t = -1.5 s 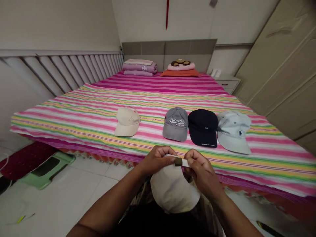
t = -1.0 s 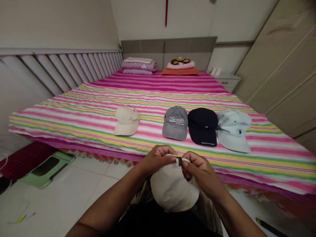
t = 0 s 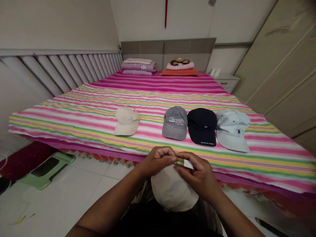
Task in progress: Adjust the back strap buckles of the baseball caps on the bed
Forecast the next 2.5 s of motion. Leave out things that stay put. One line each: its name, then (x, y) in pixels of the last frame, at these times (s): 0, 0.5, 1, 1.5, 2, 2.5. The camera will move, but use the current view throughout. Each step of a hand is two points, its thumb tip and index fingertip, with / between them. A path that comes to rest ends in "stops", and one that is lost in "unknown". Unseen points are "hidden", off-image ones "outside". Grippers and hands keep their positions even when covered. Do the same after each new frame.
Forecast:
left hand: (176, 157)/(173, 162) (170, 153)/(168, 158) (168, 155)/(165, 157) (173, 160)/(171, 163) (174, 158)/(170, 162) (174, 157)/(169, 157)
right hand: (177, 166)/(177, 156) (177, 164)/(174, 159) (190, 166)/(189, 174) (180, 161)/(185, 170) (179, 161)/(185, 170) (182, 157)/(185, 167)

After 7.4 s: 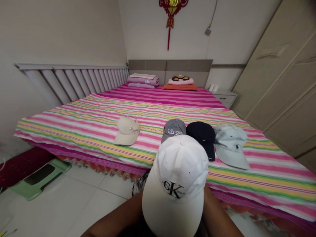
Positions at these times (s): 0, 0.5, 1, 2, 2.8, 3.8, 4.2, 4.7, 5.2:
white CK baseball cap: hidden (180, 177) (162, 169) (151, 120) (151, 128) (150, 130) stops
beige baseball cap: (127, 131) (127, 131) (127, 131) (127, 131) (127, 131) (127, 131) (125, 131) (148, 149) (167, 170)

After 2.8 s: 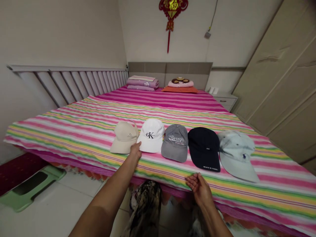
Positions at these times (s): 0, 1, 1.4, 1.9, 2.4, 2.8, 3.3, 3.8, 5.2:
beige baseball cap: (124, 137) (124, 137) (123, 137) (147, 159) (169, 186) (179, 200) (192, 219) outside outside
left hand: (141, 141)/(141, 140) (126, 154)/(128, 156) (119, 152)/(117, 150) (141, 191)/(141, 178) (144, 183)/(148, 181) (151, 172)/(154, 168) (163, 184)/(166, 179) (173, 189)/(171, 184) (183, 198)/(177, 193)
right hand: (197, 171)/(195, 175) (197, 173)/(195, 176) (196, 172)/(195, 177) (172, 174)/(161, 170) (188, 188)/(183, 172) (205, 197)/(201, 180) (225, 217)/(215, 195) outside (185, 197)/(192, 203)

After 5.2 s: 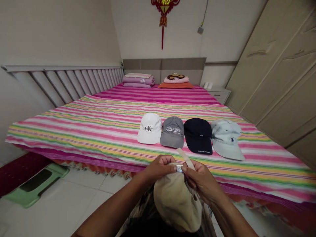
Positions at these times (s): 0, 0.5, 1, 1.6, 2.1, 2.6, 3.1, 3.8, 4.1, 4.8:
beige baseball cap: (176, 201) (177, 201) (174, 199) (173, 196) (175, 194) (176, 195) (174, 195) (174, 194) (173, 195) (175, 198)
left hand: (179, 168)/(174, 168) (181, 174)/(181, 165) (175, 168)/(175, 162) (168, 158)/(169, 156) (172, 162)/(174, 157) (176, 165)/(178, 158) (176, 168)/(177, 160) (177, 171)/(177, 161) (178, 172)/(177, 162) (180, 176)/(182, 166)
right hand: (181, 167)/(186, 173) (181, 164)/(185, 172) (185, 159)/(181, 169) (193, 165)/(189, 167) (194, 165)/(196, 175) (193, 166)/(198, 179) (189, 166)/(193, 177) (187, 168)/(191, 178) (187, 168)/(192, 178) (185, 169)/(187, 176)

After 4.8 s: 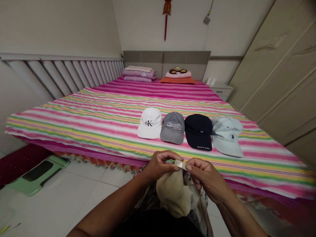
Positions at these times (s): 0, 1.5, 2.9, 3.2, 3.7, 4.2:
left hand: (180, 170)/(182, 161) (182, 173)/(182, 164) (178, 157)/(180, 156) (176, 157)/(176, 157) (167, 151)/(167, 149) (180, 169)/(178, 171)
right hand: (185, 164)/(186, 171) (185, 164)/(189, 170) (178, 168)/(181, 158) (181, 167)/(181, 166) (181, 170)/(182, 169) (183, 163)/(180, 167)

